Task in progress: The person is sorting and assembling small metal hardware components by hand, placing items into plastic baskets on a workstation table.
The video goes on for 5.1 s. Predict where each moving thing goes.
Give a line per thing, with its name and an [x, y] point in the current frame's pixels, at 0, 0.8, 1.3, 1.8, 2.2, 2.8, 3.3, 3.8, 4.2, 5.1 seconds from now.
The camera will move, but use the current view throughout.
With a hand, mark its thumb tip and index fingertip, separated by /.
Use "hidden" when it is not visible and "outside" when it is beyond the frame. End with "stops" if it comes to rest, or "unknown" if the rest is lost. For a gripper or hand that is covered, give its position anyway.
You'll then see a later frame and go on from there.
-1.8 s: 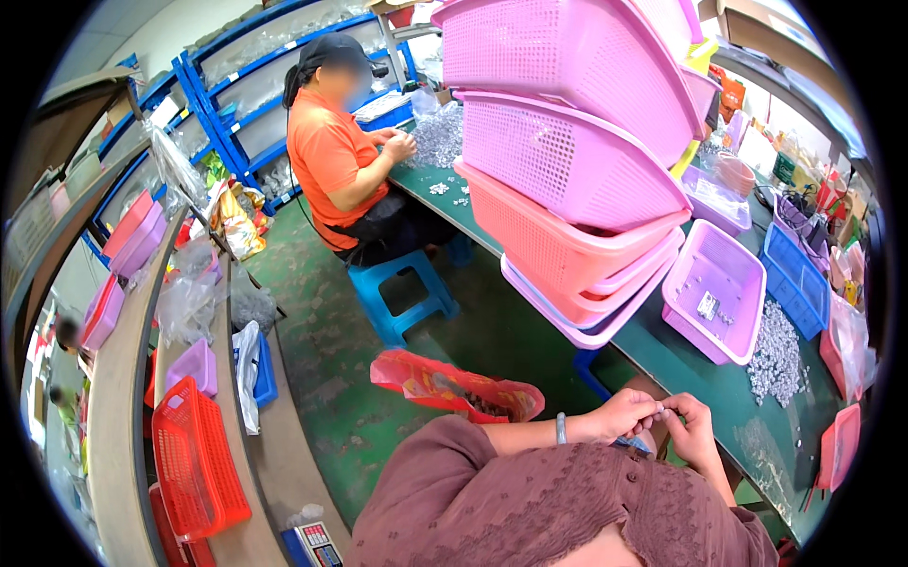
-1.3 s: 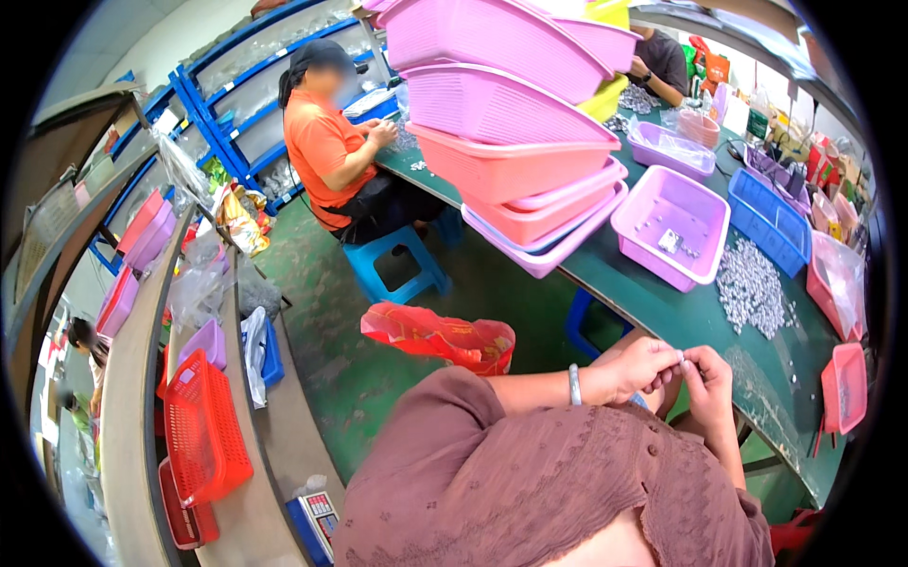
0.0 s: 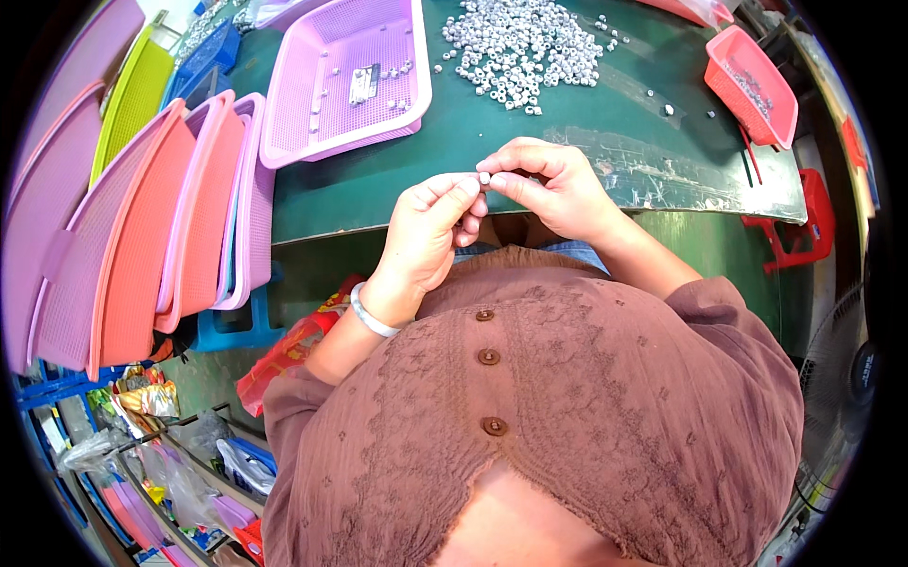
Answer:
small grey metal nut: [484, 179] [477, 163] [469, 162] [453, 169] [448, 170] [450, 184] [443, 177] [487, 159] [504, 151] [488, 151]
small grey metal nut: hidden hidden [432, 189] [310, 295] [265, 341] hidden hidden [452, 208] hidden hidden
left hand: [471, 180]/[482, 189] [472, 171]/[479, 161] [465, 174]/[469, 153] [394, 205]/[408, 186] [235, 352]/[244, 326] [165, 364]/[157, 346] [198, 350]/[200, 339] [464, 164]/[480, 170] [499, 156]/[503, 152] [484, 163]/[487, 146]
right hand: [497, 181]/[485, 173] [488, 167]/[479, 152] [478, 162]/[465, 142] [463, 173]/[450, 143] [457, 172]/[444, 163] [455, 186]/[444, 176] [451, 180]/[443, 169] [499, 160]/[491, 152] [515, 156]/[508, 146] [499, 156]/[492, 145]

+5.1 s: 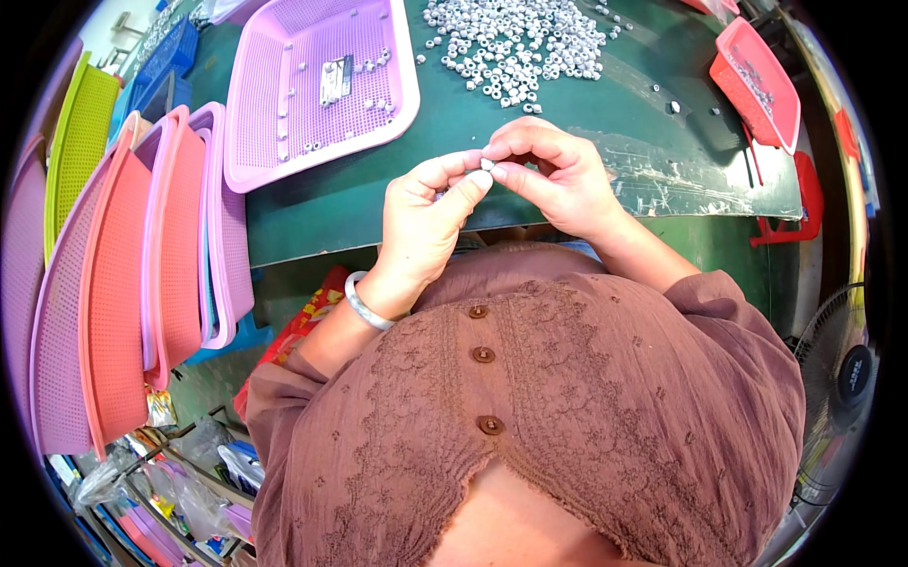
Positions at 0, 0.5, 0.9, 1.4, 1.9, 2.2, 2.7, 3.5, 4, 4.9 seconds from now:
small grey metal nut: hidden hidden hidden hidden hidden hidden hidden [471, 85] [464, 123] [473, 167]
left hand: [483, 178]/[484, 157] [475, 178]/[475, 156] [468, 178]/[468, 154] [465, 171]/[471, 159] [467, 172]/[473, 160] [467, 176]/[472, 160] [470, 180]/[472, 157] [311, 91]/[303, 74] [433, 176]/[446, 170] [464, 176]/[472, 172]
right hand: [499, 170]/[492, 158] [491, 167]/[487, 154] [482, 168]/[480, 164] [485, 165]/[484, 162] [485, 170]/[484, 164] [487, 173]/[486, 167] [485, 174]/[487, 168] [483, 89]/[476, 78] [472, 129]/[462, 107] [485, 177]/[465, 131]

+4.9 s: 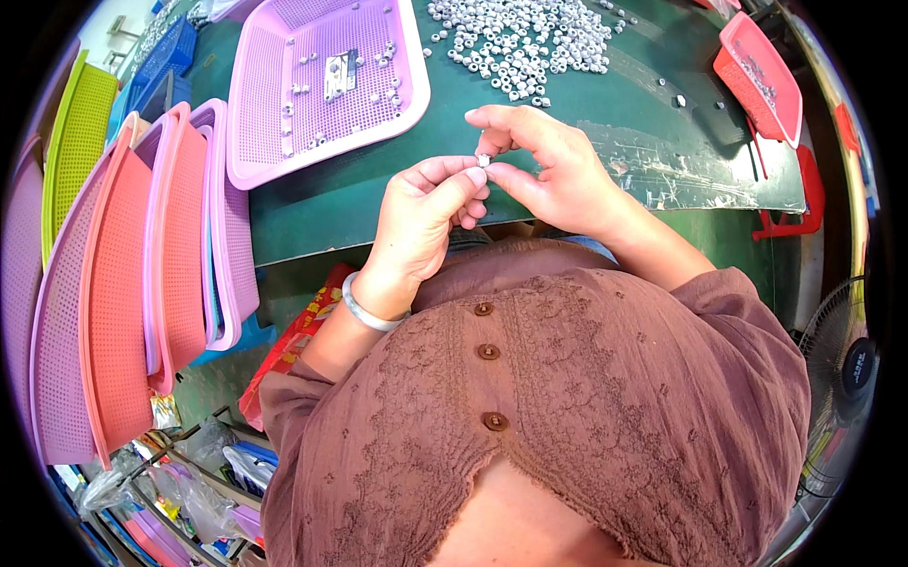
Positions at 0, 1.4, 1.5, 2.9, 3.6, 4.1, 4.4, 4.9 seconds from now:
small grey metal nut: [484, 160] [454, 165] [454, 165] [487, 169] [480, 159] [489, 144] [495, 147] [493, 153]
left hand: [475, 170]/[483, 165] [456, 178]/[455, 152] [456, 178]/[455, 152] [484, 181]/[486, 162] [481, 166]/[485, 153] [488, 153]/[490, 140] [491, 155]/[492, 140] [490, 168]/[488, 145]
right hand: [497, 171]/[477, 124] [468, 167]/[470, 164] [469, 168]/[470, 164] [500, 170]/[500, 170] [492, 159]/[496, 160] [499, 140]/[502, 143] [508, 142]/[510, 142] [510, 158]/[500, 152]

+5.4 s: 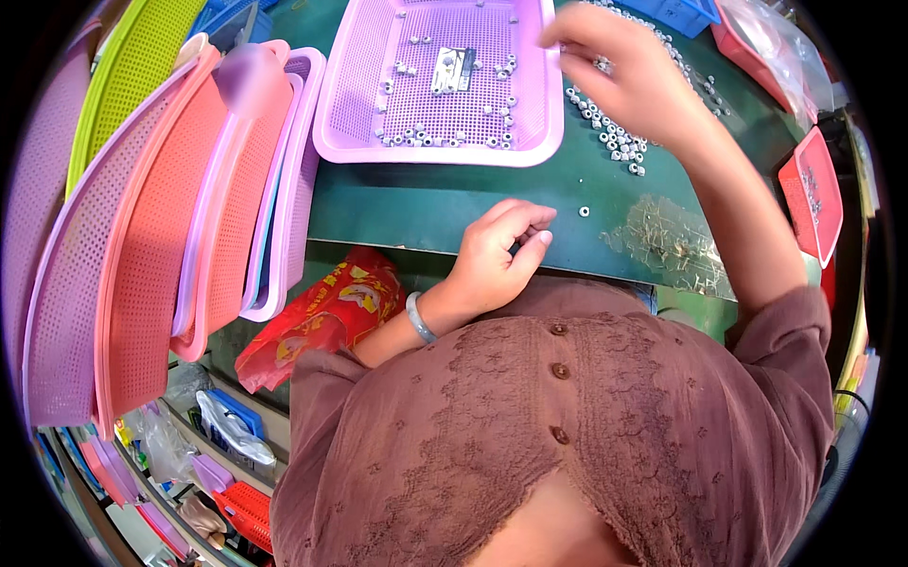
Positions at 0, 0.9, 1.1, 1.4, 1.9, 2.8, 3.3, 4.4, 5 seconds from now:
small grey metal nut: hidden hidden hidden [481, 114] [584, 221] [609, 221] [600, 194] [590, 200] [591, 199]
left hand: [541, 236]/[550, 216] [484, 228]/[489, 212] [485, 229]/[489, 211] [472, 192]/[517, 194] [541, 174]/[601, 194] [600, 198]/[621, 197] [576, 194]/[585, 205] stops
right hand: [571, 64]/[549, 49] [451, 93]/[436, 89] [450, 88]/[435, 87] [500, 131]/[473, 116] [617, 239]/[616, 223] [626, 226]/[627, 213] [607, 201]/[603, 188] [602, 201]/[593, 192] [602, 203]/[595, 194]

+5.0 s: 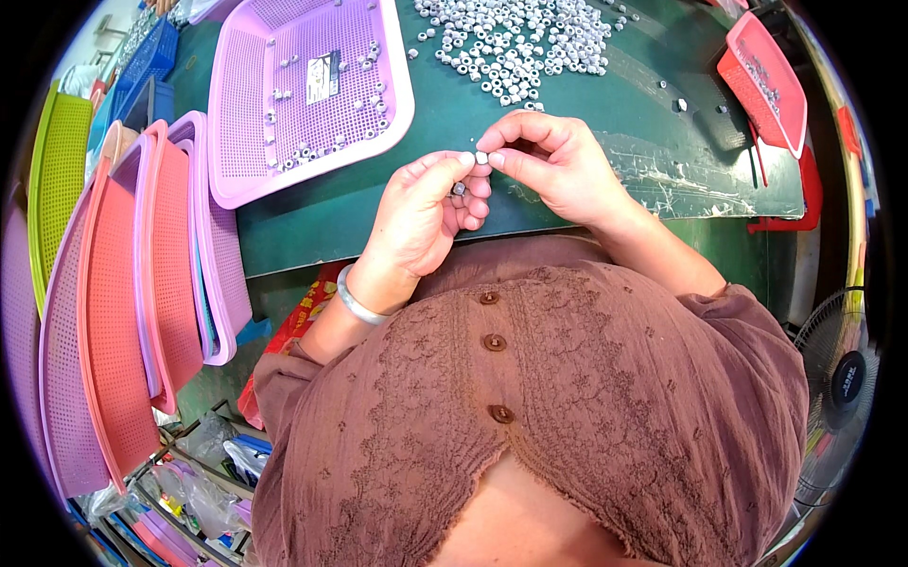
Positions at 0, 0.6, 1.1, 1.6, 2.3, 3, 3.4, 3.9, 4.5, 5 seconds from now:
small grey metal nut: [481, 157] [479, 160] [473, 160] [473, 163] [474, 162] [478, 168] [476, 168] [522, 149] hidden hidden
small grey metal nut: [458, 189] [441, 185] [427, 182] [427, 188] [429, 189] [432, 191] [431, 191] [443, 191] hidden hidden
left hand: [466, 155]/[479, 167] [466, 160]/[479, 166] [470, 167]/[472, 151] [472, 174]/[473, 153] [473, 173]/[475, 158] [479, 185]/[478, 156] [472, 180]/[475, 153] [427, 153]/[472, 143] [453, 170]/[470, 169] [458, 170]/[475, 163]
right hand: [494, 157]/[484, 150] [493, 160]/[485, 139] [489, 162]/[488, 156] [486, 167]/[485, 163] [492, 168]/[494, 162] [496, 168]/[498, 164] [495, 167]/[497, 161] [498, 167]/[485, 151] [485, 173]/[474, 163] [489, 171]/[477, 156]

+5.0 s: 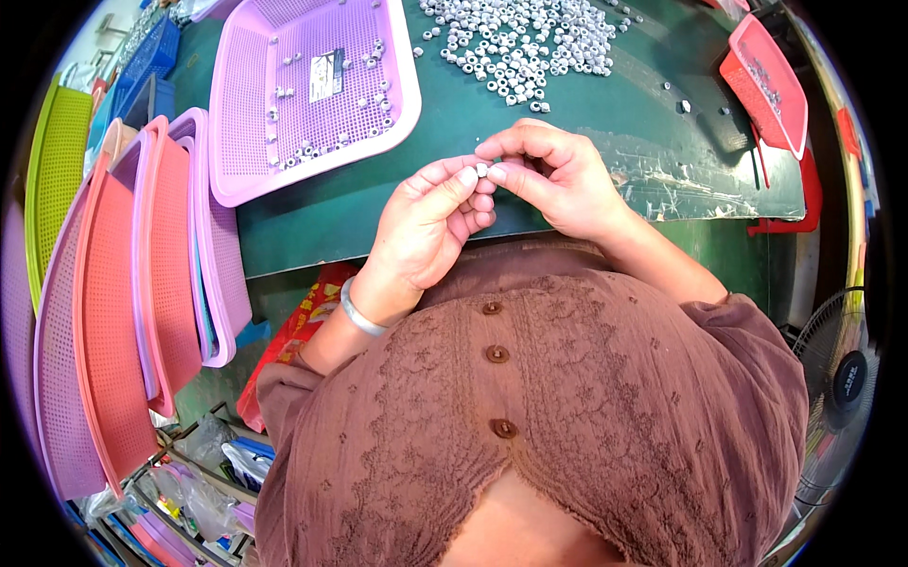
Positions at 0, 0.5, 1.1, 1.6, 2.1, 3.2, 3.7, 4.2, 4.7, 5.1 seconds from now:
small grey metal nut: [482, 170] [483, 169] [483, 170] [480, 172] [483, 174] [521, 167] hidden hidden hidden [528, 163]
small grey metal nut: hidden hidden hidden hidden [432, 192] [453, 184] [477, 172] stops
right hand: [496, 171]/[484, 156] [496, 173]/[497, 162] [495, 175]/[496, 164] [494, 176]/[490, 167] [492, 187]/[481, 166] [494, 183]/[485, 174] [490, 181]/[488, 169] stops

